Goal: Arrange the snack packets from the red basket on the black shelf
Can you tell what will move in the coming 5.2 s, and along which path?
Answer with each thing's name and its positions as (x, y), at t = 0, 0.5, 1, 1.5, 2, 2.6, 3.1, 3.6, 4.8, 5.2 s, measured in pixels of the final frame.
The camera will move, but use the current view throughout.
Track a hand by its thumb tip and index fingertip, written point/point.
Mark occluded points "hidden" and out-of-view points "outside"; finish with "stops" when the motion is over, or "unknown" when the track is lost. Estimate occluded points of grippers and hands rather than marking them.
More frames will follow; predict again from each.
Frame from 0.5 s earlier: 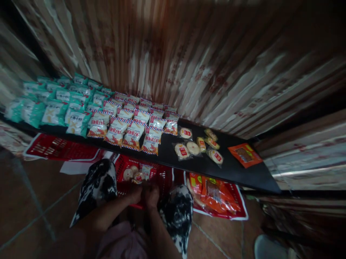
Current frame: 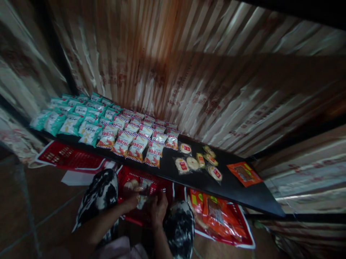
white and orange snack packet with striped edges: (142, 195) (145, 200) (150, 195) (152, 195) (155, 196) (153, 201) (150, 184) (148, 181) (160, 188) (163, 190)
right hand: (157, 196)/(159, 191) (155, 194)/(153, 195) (164, 194)/(160, 196) (169, 195)/(162, 198) (170, 189)/(165, 194) (160, 185)/(160, 192) (167, 176)/(167, 170) (152, 193)/(152, 185) (164, 203)/(164, 196) (167, 208)/(169, 198)

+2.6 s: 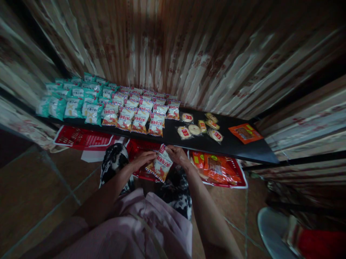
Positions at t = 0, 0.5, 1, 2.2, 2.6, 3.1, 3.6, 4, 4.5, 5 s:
white and orange snack packet with striped edges: (161, 163) (156, 151) (154, 149) (165, 153) (169, 154) (168, 157) (165, 158) (162, 156) (163, 158) (165, 159)
left hand: (158, 158)/(158, 155) (157, 150)/(155, 147) (155, 147)/(152, 146) (160, 144)/(158, 147) (163, 146)/(161, 147) (169, 146)/(167, 149) unknown
right hand: (165, 149)/(166, 155) (171, 141)/(171, 138) (158, 155)/(158, 150) (170, 161)/(169, 157) (172, 165)/(174, 158) (172, 172)/(169, 163) (167, 176)/(164, 169) (166, 172)/(164, 167) (166, 166)/(169, 158) (159, 169)/(169, 157)

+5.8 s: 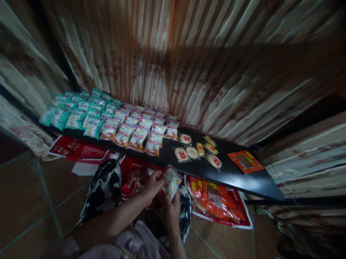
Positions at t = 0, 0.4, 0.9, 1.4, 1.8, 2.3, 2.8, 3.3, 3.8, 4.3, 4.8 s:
white and orange snack packet with striped edges: (171, 183) (170, 181) (167, 173) (170, 160) (170, 150) (173, 144) (178, 143) (178, 137) (174, 136) stops
left hand: (164, 180)/(164, 173) (167, 184)/(166, 180) (164, 176)/(162, 172) (164, 166)/(164, 159) (163, 157)/(164, 152) (168, 152)/(168, 145) (172, 152)/(172, 144) (173, 145)/(172, 137) (175, 143)/(171, 133) (174, 143)/(170, 135) (174, 143)/(170, 136)
right hand: (166, 192)/(169, 185) (172, 189)/(174, 181) (170, 182)/(170, 177) (171, 170)/(174, 165) (171, 160)/(174, 153) (173, 152)/(176, 147) (175, 152)/(180, 147) (176, 144)/(182, 139) (175, 143)/(179, 138) stops

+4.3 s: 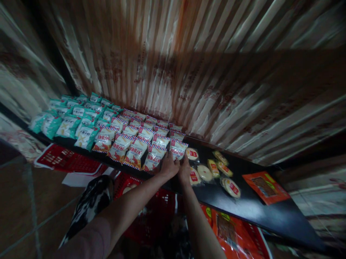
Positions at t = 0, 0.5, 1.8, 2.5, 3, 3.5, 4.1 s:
left hand: (178, 161)/(173, 149) (177, 160)/(173, 151) (170, 161)/(174, 151) (174, 166)/(175, 154) (175, 167)/(177, 156) (173, 177)/(178, 170) (159, 208)/(163, 207)
right hand: (178, 160)/(182, 153) (179, 159)/(183, 153) (180, 155)/(182, 152) (181, 149)/(181, 146) (184, 150)/(185, 147) (182, 165)/(181, 159) (169, 195)/(166, 186)

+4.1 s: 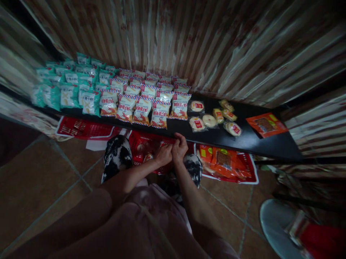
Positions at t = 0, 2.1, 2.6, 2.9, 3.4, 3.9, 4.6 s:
left hand: (171, 151)/(174, 150) (148, 150)/(147, 151) (145, 147)/(146, 148) (146, 145)/(147, 148) (147, 144)/(148, 147) (153, 150)/(152, 151) (154, 153)/(151, 152)

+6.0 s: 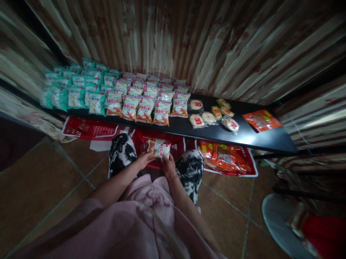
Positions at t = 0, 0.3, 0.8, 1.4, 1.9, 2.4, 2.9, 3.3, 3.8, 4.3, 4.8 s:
right hand: (163, 154)/(166, 152) (166, 153)/(168, 153) (162, 155)/(165, 152) (163, 154)/(165, 151) (161, 156)/(162, 150) (161, 156)/(164, 150) (161, 155)/(163, 150) (156, 159)/(160, 150) (154, 161)/(158, 152) (153, 161)/(153, 156) (165, 151)/(164, 149)

